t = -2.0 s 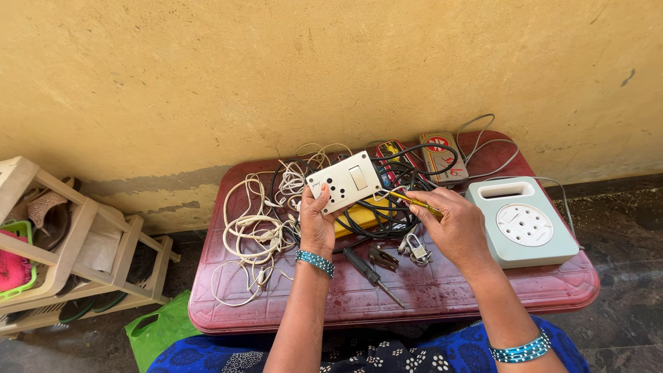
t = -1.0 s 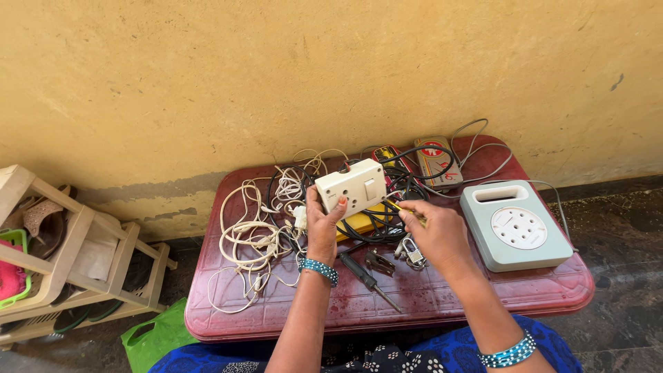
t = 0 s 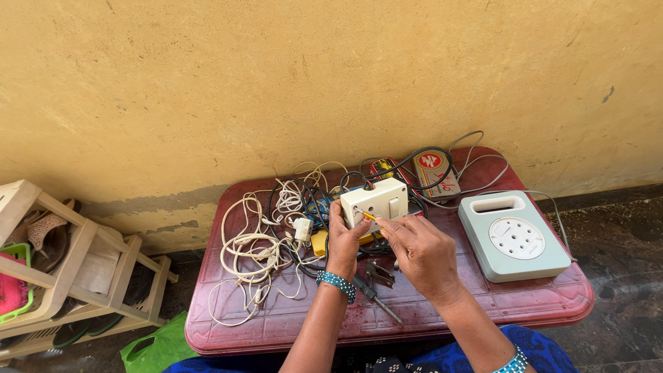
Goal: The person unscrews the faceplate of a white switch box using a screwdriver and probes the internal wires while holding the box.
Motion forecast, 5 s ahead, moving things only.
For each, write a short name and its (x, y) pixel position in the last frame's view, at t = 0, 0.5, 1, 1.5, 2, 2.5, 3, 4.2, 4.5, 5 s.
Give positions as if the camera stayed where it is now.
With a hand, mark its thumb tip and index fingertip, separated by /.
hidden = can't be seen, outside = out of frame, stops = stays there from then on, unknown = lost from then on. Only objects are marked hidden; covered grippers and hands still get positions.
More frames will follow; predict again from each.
right hand: (386, 234)/(379, 218) (391, 235)/(382, 219) (391, 236)/(381, 218) (394, 237)/(381, 218) (395, 239)/(382, 219) (394, 228)/(380, 224) (391, 226)/(392, 211) (386, 236)/(382, 219) stops

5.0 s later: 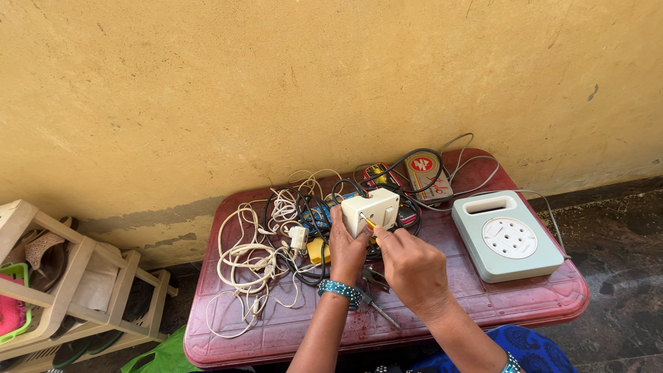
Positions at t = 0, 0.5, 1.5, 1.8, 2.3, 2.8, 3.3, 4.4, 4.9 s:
white switch box: (370, 212) (373, 227) (314, 250) (308, 245) (302, 228) (290, 219) (294, 229) (303, 239) (307, 232)
yellow screwdriver: (376, 230) (377, 250) (301, 295) (296, 292) (286, 278) (276, 269) (302, 285) (282, 258) (279, 257)
left hand: (372, 226)/(351, 207) (366, 242)/(351, 215) (290, 253)/(296, 248) (286, 249)/(291, 241) (280, 238)/(283, 225) (263, 230)/(273, 222) (271, 240)/(277, 229) (288, 247)/(290, 233) (299, 245)/(290, 229)
right hand: (381, 244)/(376, 228) (376, 257)/(374, 242) (307, 306)/(300, 285) (302, 307)/(294, 286) (296, 294)/(288, 273) (281, 288)/(281, 268) (307, 282)/(296, 282) (299, 270)/(278, 255) (290, 274)/(278, 254)

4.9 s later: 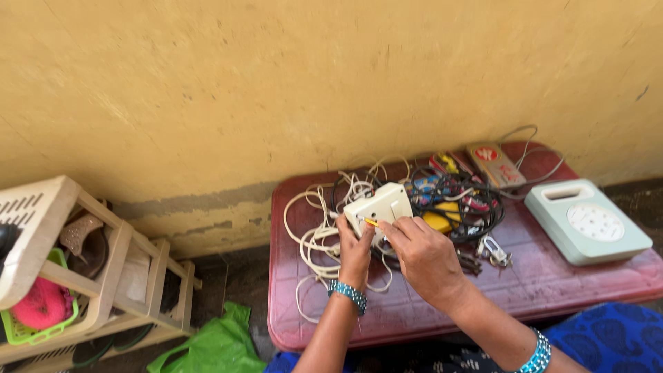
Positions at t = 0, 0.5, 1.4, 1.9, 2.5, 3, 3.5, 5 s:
yellow screwdriver: (381, 226) (372, 235) (389, 237) (384, 234) (386, 239) (386, 240) (409, 244) (386, 262)
left hand: (372, 223)/(357, 208) (367, 229)/(346, 213) (370, 232)/(354, 214) (372, 232)/(355, 215) (374, 237)/(353, 216) (369, 232)/(354, 213) (350, 225)/(349, 219) (355, 230)/(352, 222)
right hand: (394, 242)/(381, 222) (378, 246)/(370, 227) (388, 244)/(379, 227) (388, 248)/(380, 229) (391, 256)/(380, 234) (390, 237)/(373, 239) (410, 255)/(401, 224) (398, 278)/(386, 257)

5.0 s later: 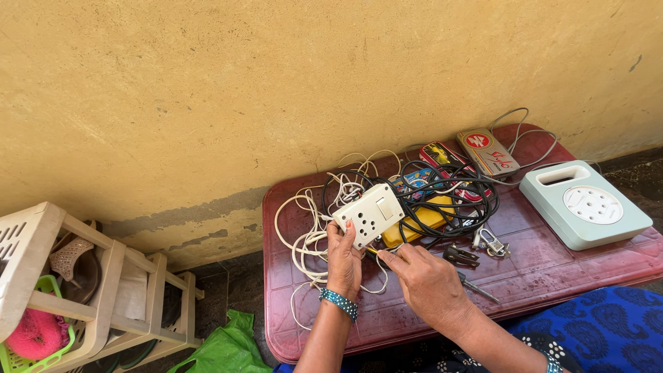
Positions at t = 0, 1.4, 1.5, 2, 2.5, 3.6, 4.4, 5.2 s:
white switch box: (369, 214) (344, 208) (342, 208) (349, 206) (354, 210) (358, 213) stops
yellow screwdriver: (381, 256) (362, 253) (355, 253) (370, 232) (361, 227) (356, 243) (370, 226) (363, 231)
left hand: (349, 224)/(346, 215) (323, 224)/(321, 210) (321, 224)/(318, 210) (329, 218)/(326, 210) (344, 226)/(330, 211) (360, 227)/(337, 213) (356, 228)/(335, 211) (361, 233)/(336, 211)
right hand: (395, 271)/(381, 251) (363, 262)/(356, 243) (363, 257)/(352, 248) (378, 246)/(362, 224) (373, 241)/(354, 224) (362, 262)/(350, 231) (380, 243)/(369, 214) (377, 251)/(360, 226)

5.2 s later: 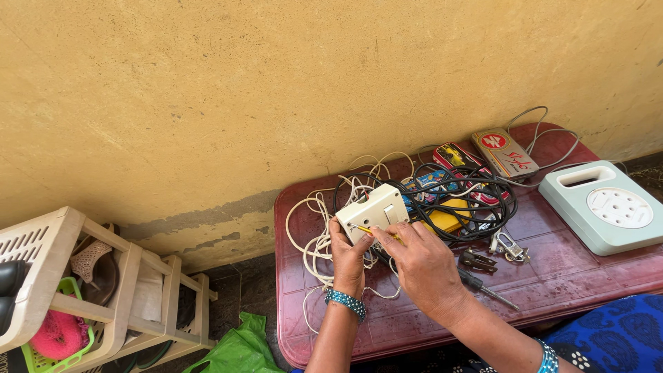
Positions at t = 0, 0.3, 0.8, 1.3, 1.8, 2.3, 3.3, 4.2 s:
white switch box: (373, 214) (373, 214) (372, 214) (370, 215) (369, 215) (367, 215) (390, 253) (358, 218)
yellow screwdriver: (377, 233) (377, 233) (392, 229) (386, 237) (400, 239) (404, 251) (410, 228) (423, 195)
left hand: (375, 234)/(350, 211) (376, 234)/(351, 211) (357, 223)/(349, 210) (355, 223)/(349, 210) (341, 221)/(345, 210) (344, 222)/(343, 208) (364, 229)/(397, 232) (364, 231)/(353, 213)
right hand: (392, 254)/(374, 228) (393, 255)/(375, 229) (408, 249)/(397, 222) (399, 257)/(387, 238) (411, 253)/(401, 230) (417, 258)/(404, 239) (401, 263)/(380, 214) (426, 205)/(420, 176)

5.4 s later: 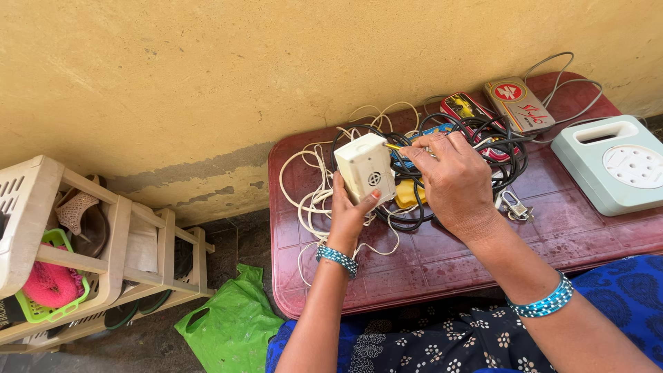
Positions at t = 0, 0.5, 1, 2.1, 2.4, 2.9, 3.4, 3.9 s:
white switch box: (365, 171) (364, 167) (358, 169) (373, 174) (369, 173) (376, 176) (379, 172) (357, 159)
yellow screwdriver: (408, 150) (410, 179) (404, 189) (402, 184) (395, 195) (394, 186) (396, 183) (398, 207)
left hand: (381, 192)/(356, 165) (374, 186)/(352, 166) (368, 183)/(352, 165) (387, 189)/(364, 175) (381, 187)/(360, 174) (388, 190)/(366, 173) (393, 192)/(363, 172) (371, 175)/(343, 155)
right hand: (422, 163)/(406, 149) (425, 175)/(425, 150) (406, 204)/(403, 177) (404, 197)/(399, 177) (396, 210)/(392, 188) (398, 200)/(394, 179) (399, 199)/(396, 178) (414, 207)/(398, 202)

